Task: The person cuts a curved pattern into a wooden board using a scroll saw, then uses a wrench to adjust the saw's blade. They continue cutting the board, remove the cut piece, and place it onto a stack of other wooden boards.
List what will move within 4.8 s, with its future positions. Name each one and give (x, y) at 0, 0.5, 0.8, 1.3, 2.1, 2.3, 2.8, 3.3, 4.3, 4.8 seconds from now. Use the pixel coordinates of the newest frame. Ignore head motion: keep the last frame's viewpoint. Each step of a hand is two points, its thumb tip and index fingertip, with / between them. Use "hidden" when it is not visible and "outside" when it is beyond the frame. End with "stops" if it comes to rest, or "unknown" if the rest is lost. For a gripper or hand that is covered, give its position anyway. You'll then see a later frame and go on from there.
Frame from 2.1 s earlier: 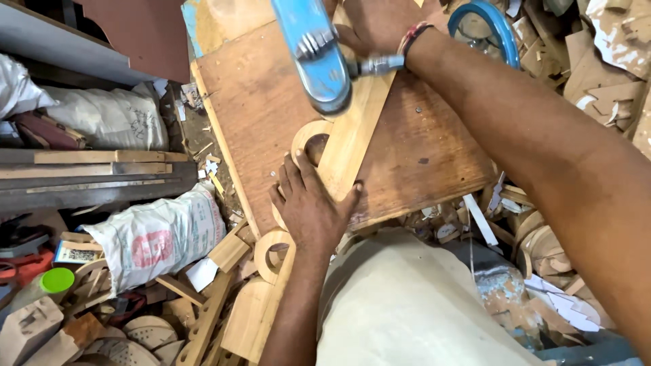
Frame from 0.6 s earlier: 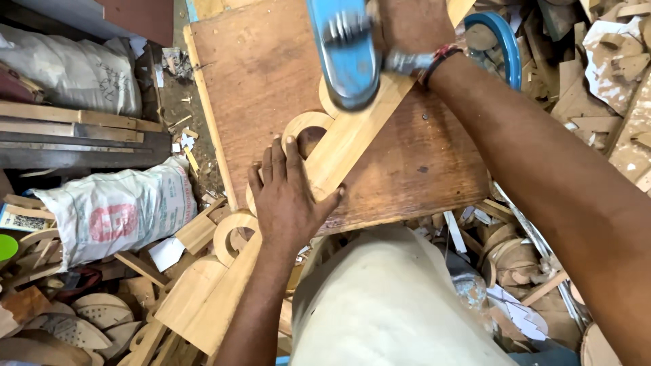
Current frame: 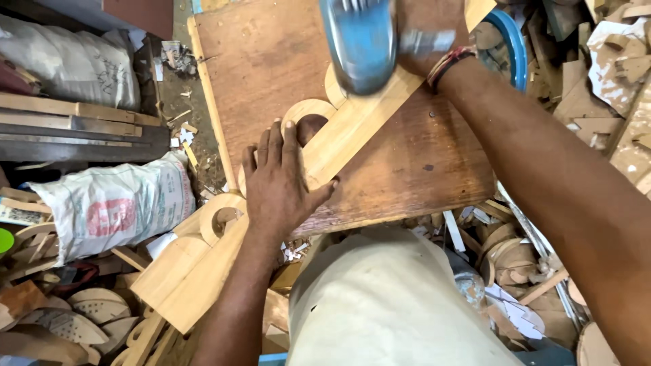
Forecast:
long wooden board with arch cutouts: (300, 170) (299, 168) (300, 168) (298, 168) (295, 154) (291, 151) (278, 104) (289, 41) (322, 18) (331, 44)
left hand: (333, 184)/(285, 124) (330, 186)/(287, 120) (328, 186)/(287, 118) (327, 188)/(288, 118) (314, 185)/(292, 105) (310, 183)/(291, 102) (280, 149)/(311, 66) (288, 85)/(313, 39) (325, 24)/outside (336, 33)/outside
right hand: (386, 18)/(406, 16) (399, 28)/(415, 11) (396, 35)/(417, 22) (393, 39)/(430, 6) (416, 52)/(435, 9) (419, 49)/(443, 43) (449, 121)/(475, 123) (422, 186)/(465, 150) (411, 189)/(440, 153) (383, 191)/(418, 156)

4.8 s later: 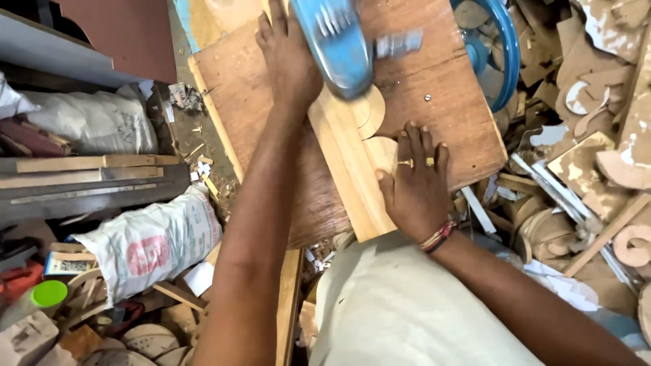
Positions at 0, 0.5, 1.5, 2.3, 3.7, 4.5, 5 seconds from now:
left hand: (309, 35)/outside (320, 36)/outside (324, 43)/(277, 8) (323, 46)/(276, 7) (319, 45)/(283, 9) (311, 28)/outside (320, 26)/outside
right hand: (380, 174)/(407, 133) (377, 177)/(399, 133) (383, 169)/(401, 126) (387, 170)/(404, 127) (386, 163)/(401, 122) stops

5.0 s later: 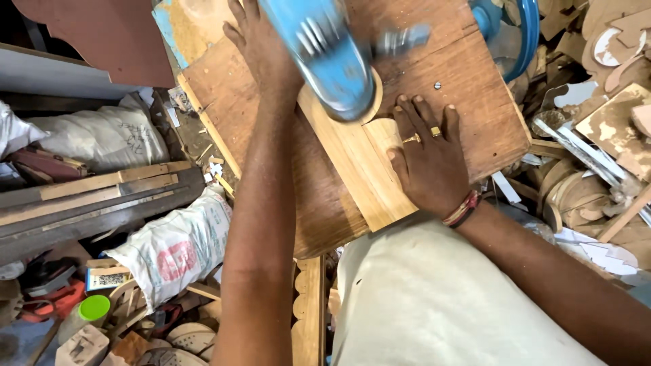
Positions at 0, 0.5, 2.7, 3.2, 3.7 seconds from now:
right hand: (389, 152)/(399, 109) (393, 150)/(402, 106) (377, 151)/(384, 110) (377, 147)/(383, 104) (380, 146)/(386, 104)

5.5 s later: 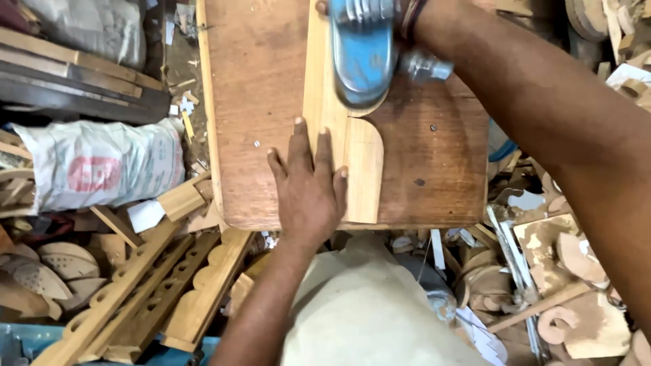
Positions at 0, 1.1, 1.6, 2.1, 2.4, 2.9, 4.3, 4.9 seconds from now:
long wooden board with arch cutouts: (328, 15) (341, 19) (330, 7) (380, 14) (416, 14) (509, 36) (497, 85) (505, 94)
left hand: (347, 168)/(321, 127) (344, 160)/(321, 118) (356, 169)/(321, 130) (342, 162)/(319, 119) (330, 147)/(323, 100) (316, 96)/(310, 45) (321, 52)/(304, 9) (324, 51)/(309, 7)

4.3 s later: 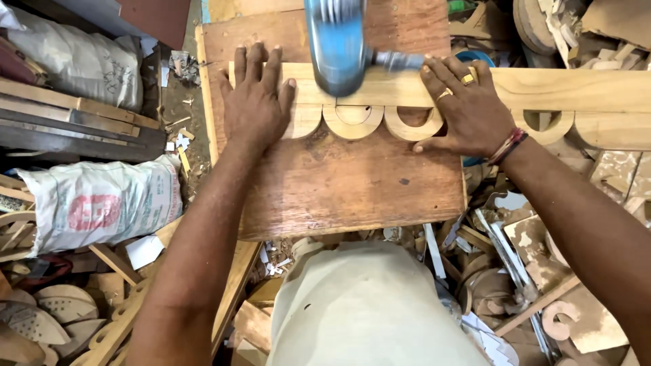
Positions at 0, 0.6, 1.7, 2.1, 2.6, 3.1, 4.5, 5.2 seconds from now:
long wooden board with arch cutouts: (448, 97) (455, 103) (442, 108) (442, 112) (443, 119) (436, 135) (434, 157) (436, 163)
left hand: (292, 81)/(275, 47) (295, 80)/(279, 44) (296, 65)/(275, 36) (297, 64)/(276, 34) (300, 61)/(281, 31) (303, 59)/(286, 26) (305, 55)/(299, 18) (308, 54)/(310, 17)
right hand: (414, 155)/(426, 68) (414, 158)/(432, 72) (407, 158)/(432, 75) (406, 161)/(432, 79) (399, 166)/(433, 86) (393, 176)/(432, 103) (391, 188)/(430, 120) (410, 191)/(427, 124)

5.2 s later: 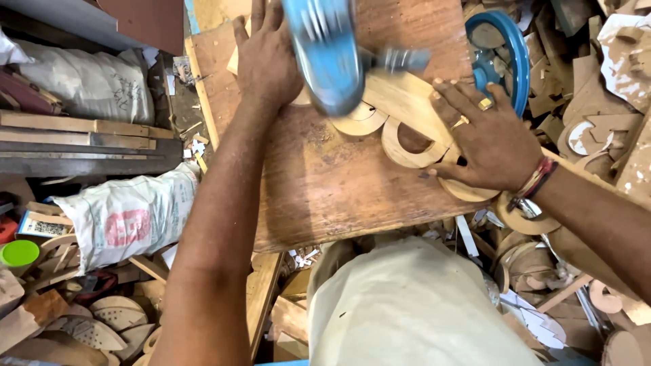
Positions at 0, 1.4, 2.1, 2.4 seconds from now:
long wooden board with arch cutouts: (453, 137) (429, 161) (446, 158) (440, 162)
left hand: (302, 38)/outside (332, 30)/(315, 13) (337, 41)/(329, 5) (347, 34)/(338, 9)
right hand: (428, 172)/(439, 96) (404, 190)/(422, 110) (417, 189)/(438, 109) (408, 190)/(437, 114)

